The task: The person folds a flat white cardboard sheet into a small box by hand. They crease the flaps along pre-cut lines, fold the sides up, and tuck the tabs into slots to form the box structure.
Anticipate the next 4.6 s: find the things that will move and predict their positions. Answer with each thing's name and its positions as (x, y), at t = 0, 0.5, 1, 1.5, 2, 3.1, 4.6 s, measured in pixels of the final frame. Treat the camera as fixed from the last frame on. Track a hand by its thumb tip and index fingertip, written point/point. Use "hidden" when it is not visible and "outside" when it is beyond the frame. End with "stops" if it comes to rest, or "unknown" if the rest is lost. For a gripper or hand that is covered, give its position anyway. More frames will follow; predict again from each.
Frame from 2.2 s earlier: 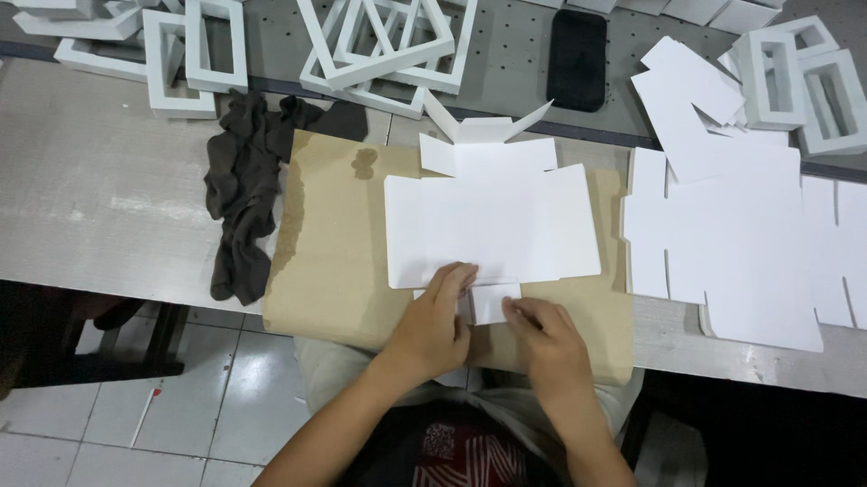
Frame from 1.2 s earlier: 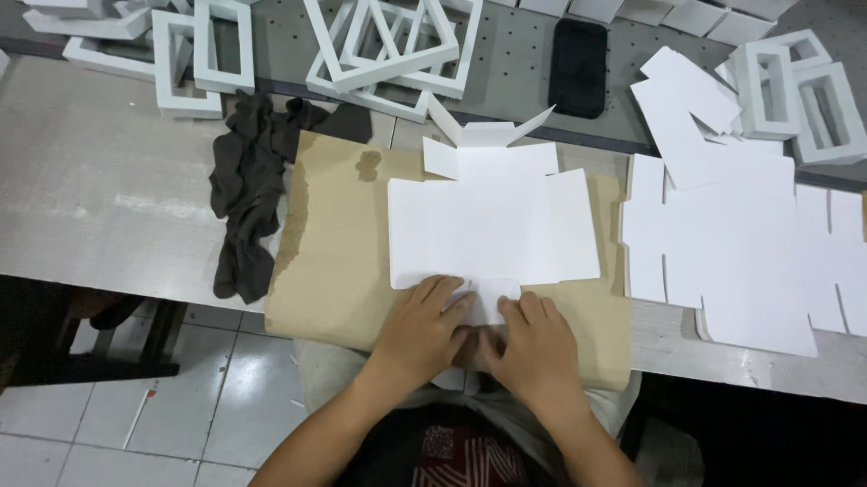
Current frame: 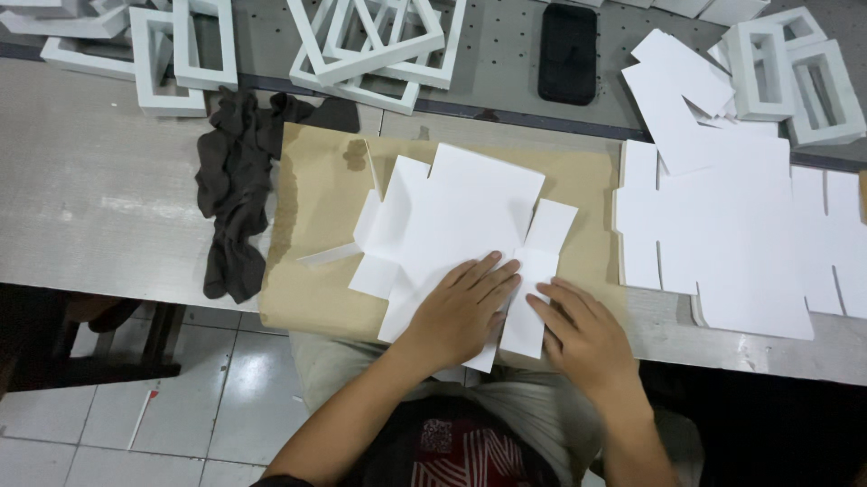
white cardboard box blank: (461, 250) (461, 249) (461, 249) (462, 248) (465, 257) (468, 274) (471, 291)
left hand: (502, 315)/(517, 281) (503, 313)/(518, 276) (504, 313)/(520, 288) (503, 319)/(532, 287) (360, 235)/(356, 209) (392, 244)/(400, 219) (415, 234)/(424, 253)
right hand: (541, 321)/(526, 296) (541, 288)/(583, 268) (536, 287)/(537, 288) (552, 282)/(550, 278) (570, 268)/(569, 257) (551, 253)/(555, 237) (512, 242)/(513, 246)

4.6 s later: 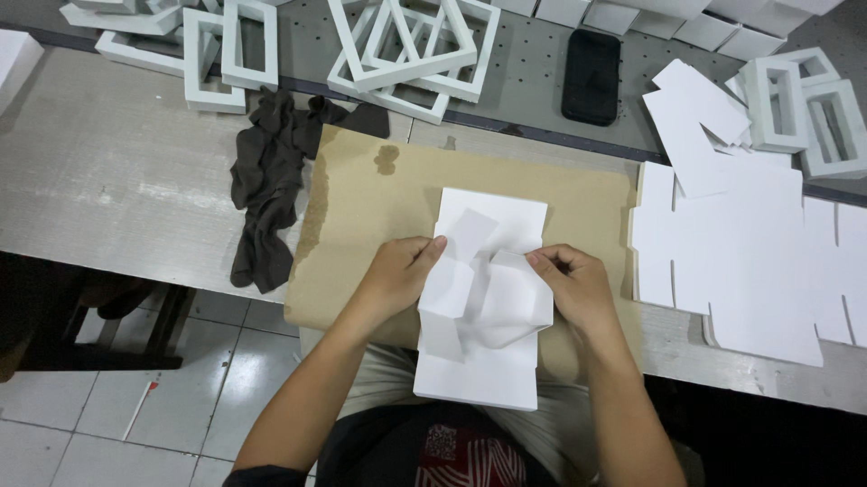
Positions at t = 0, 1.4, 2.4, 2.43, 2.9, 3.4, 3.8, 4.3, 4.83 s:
white cardboard box blank: (485, 298) (486, 301) (487, 301) (486, 307) (485, 314) (481, 322) (482, 323) stops
left hand: (435, 238)/(441, 259) (462, 254)/(465, 250) (464, 252)/(434, 215) (465, 253)/(435, 215) (460, 254)/(443, 246) (436, 259)/(455, 255) (445, 300)/(464, 260) (440, 258)/(449, 263) (463, 265)/(469, 274)
right hand: (528, 253)/(528, 257) (530, 255)/(527, 257) (527, 262)/(564, 227) (527, 263)/(557, 232) (531, 265)/(537, 257) (518, 271)/(539, 282) (526, 310)/(532, 287) (542, 282)/(527, 265) (551, 270)/(531, 269)

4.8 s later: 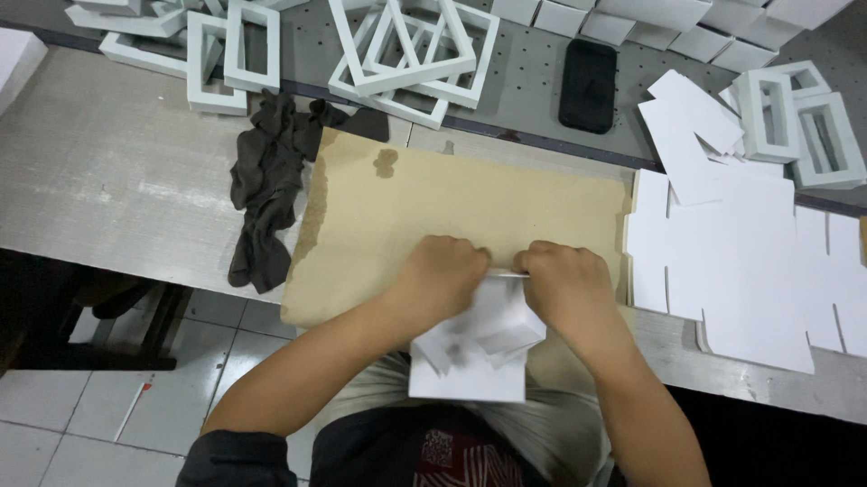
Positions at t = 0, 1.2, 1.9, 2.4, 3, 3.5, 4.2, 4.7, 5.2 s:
white cardboard box blank: (478, 333) (492, 327) (485, 338) (485, 347) (489, 316) (489, 331) (485, 324) (487, 330) (478, 338)
left hand: (459, 269)/(465, 278) (458, 271)/(456, 275) (452, 275)/(456, 273) (458, 286)/(459, 290) (432, 271)/(437, 271) (470, 263)/(462, 242) (451, 272)/(456, 257) (449, 279)/(478, 239) (466, 263)/(468, 253)
right hand: (545, 275)/(526, 274) (532, 288)/(531, 230) (526, 285)/(517, 249) (525, 293)/(513, 254) (546, 276)/(533, 254) (538, 288)/(510, 249) (534, 274)/(521, 247) (524, 284)/(517, 250) (528, 298)/(511, 257)

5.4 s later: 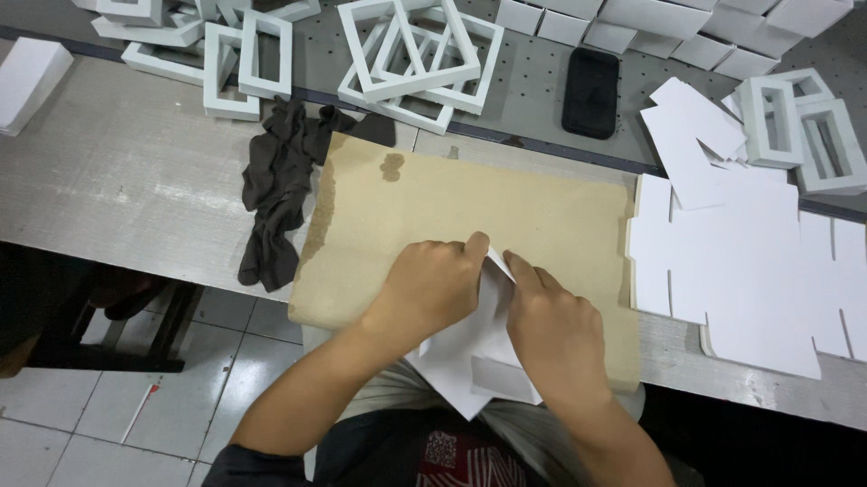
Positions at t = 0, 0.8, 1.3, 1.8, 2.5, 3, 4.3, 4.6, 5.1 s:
white cardboard box blank: (481, 338) (522, 304) (506, 261) (491, 293) (494, 272) (496, 275) (490, 301) stops
left hand: (453, 271)/(464, 265) (477, 312)/(500, 237) (468, 344)/(474, 315) (444, 273)/(448, 269) (453, 250)/(456, 250) (457, 258)/(458, 258) (440, 304)/(447, 275) (443, 269)/(462, 253) (468, 271)/(464, 272)
right hand: (531, 294)/(513, 258) (565, 257)/(523, 229) (549, 293)/(553, 253) (536, 278)/(531, 272) (528, 266)/(522, 268) (525, 279)/(563, 248) (530, 316)/(523, 303) (543, 306)/(532, 276) (545, 291)/(533, 288)

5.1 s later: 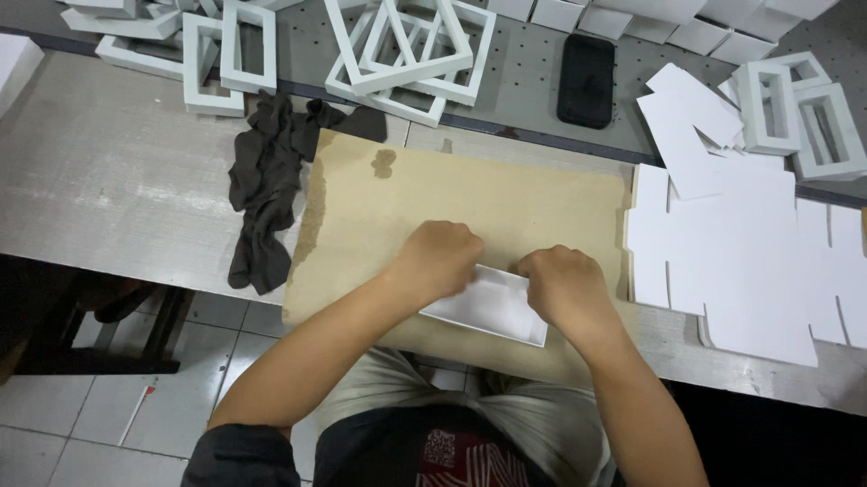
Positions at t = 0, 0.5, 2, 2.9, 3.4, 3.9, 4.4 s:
white cardboard box blank: (488, 303) (500, 296) (496, 295) (489, 291) (488, 296) (484, 300) (488, 266)
left hand: (463, 267)/(459, 269) (473, 269)/(475, 271) (463, 270)/(468, 264) (453, 245)/(452, 248) (455, 249)/(462, 242) (452, 253)/(475, 236) (440, 295)/(418, 163)
right hand: (541, 286)/(529, 282) (538, 265)/(539, 238) (535, 262)/(528, 240) (536, 283)/(524, 251) (529, 289)/(518, 253) (521, 289)/(508, 256) (665, 172)/(693, 153)

